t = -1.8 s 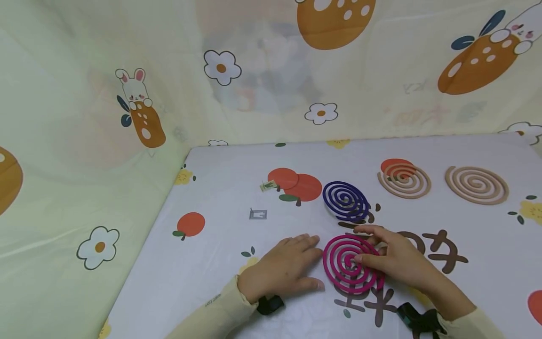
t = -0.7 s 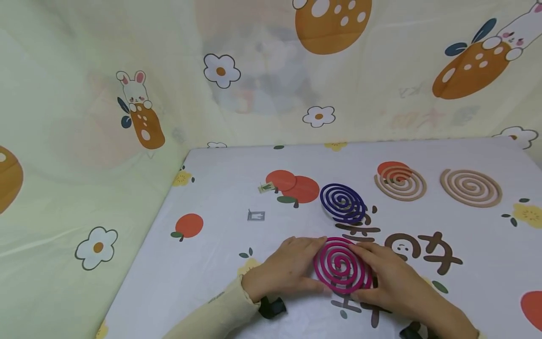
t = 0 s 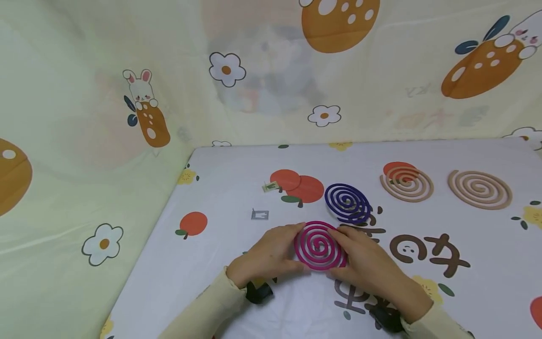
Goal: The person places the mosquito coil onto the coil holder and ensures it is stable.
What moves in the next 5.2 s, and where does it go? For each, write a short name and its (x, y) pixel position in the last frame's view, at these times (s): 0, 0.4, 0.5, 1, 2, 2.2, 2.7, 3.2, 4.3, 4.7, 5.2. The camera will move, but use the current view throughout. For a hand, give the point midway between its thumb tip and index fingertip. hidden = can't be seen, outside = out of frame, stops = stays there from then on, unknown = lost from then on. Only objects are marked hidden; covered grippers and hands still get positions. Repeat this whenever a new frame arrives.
pink mosquito coil on its holder: (319, 246) (307, 231) (304, 229) (297, 218) (294, 201) stops
left hand: (317, 244) (306, 231) (305, 229) (297, 220) (295, 207) (294, 206) (295, 205) (294, 205) (270, 181) (264, 173) (273, 180)
right hand: (335, 248) (323, 235) (321, 232) (315, 223) (313, 213) (313, 213) (312, 213) (312, 212) (350, 187) (393, 171) (412, 171)

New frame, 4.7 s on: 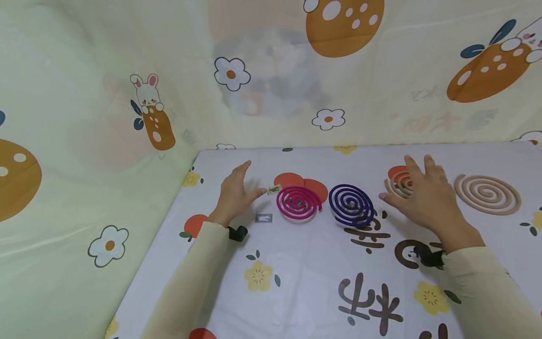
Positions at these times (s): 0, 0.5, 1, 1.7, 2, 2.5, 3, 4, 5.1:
beige mosquito coil: (412, 188) (412, 188) (410, 188) (409, 190) (410, 194) (414, 202) (415, 207) (410, 223) (402, 247)
small shiny metal coil holder: (274, 188) (274, 188) (274, 188) (271, 189) (263, 194) (250, 208) (244, 230) (282, 252) (306, 254)
left hand: (267, 176) (276, 183) (279, 188) (276, 190) (268, 195) (256, 209) (249, 230) (286, 250) (309, 251)
right hand: (398, 175) (417, 174) (408, 179) (407, 183) (410, 187) (420, 200) (424, 203) (414, 220) (401, 235)

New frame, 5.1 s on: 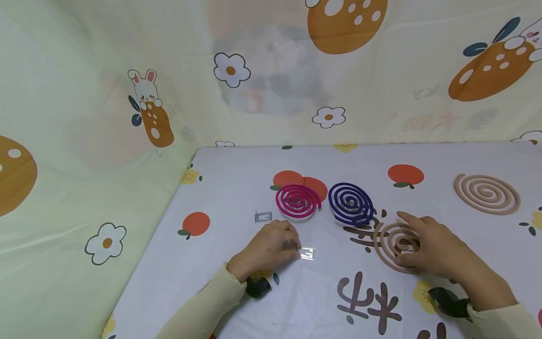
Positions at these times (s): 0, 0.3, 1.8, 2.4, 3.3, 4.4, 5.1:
beige mosquito coil: (401, 247) (402, 251) (385, 257) (360, 258) (344, 258) (339, 258) (338, 258)
small shiny metal coil holder: (305, 253) (308, 254) (313, 255) (316, 256) (337, 262) hidden hidden
left hand: (308, 250) (310, 251) (313, 253) (312, 263) (327, 273) unknown
right hand: (401, 234) (403, 235) (393, 238) (372, 239) (357, 240) (352, 241) (350, 241)

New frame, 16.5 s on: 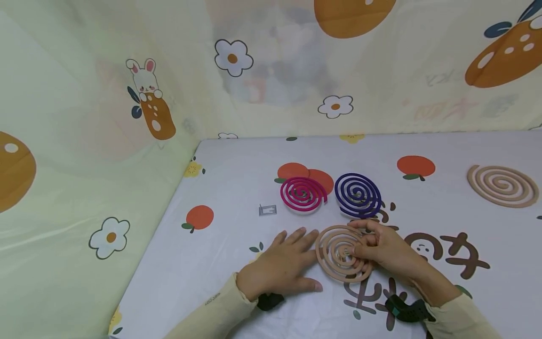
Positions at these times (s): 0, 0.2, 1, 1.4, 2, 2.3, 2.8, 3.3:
beige mosquito coil: (346, 253) (345, 254) (346, 254) (341, 254) (325, 240) (317, 233) (309, 229) (308, 231)
small shiny metal coil holder: (345, 257) (345, 257) (347, 258) (342, 259) (327, 244) (320, 238) (312, 232) (310, 234)
left hand: (333, 263) (329, 255) (329, 252) (327, 253) (315, 241) (310, 236) (302, 231) (300, 233)
right hand: (354, 234) (354, 233) (356, 250) (353, 252) (339, 237) (331, 230) (325, 225) (323, 228)

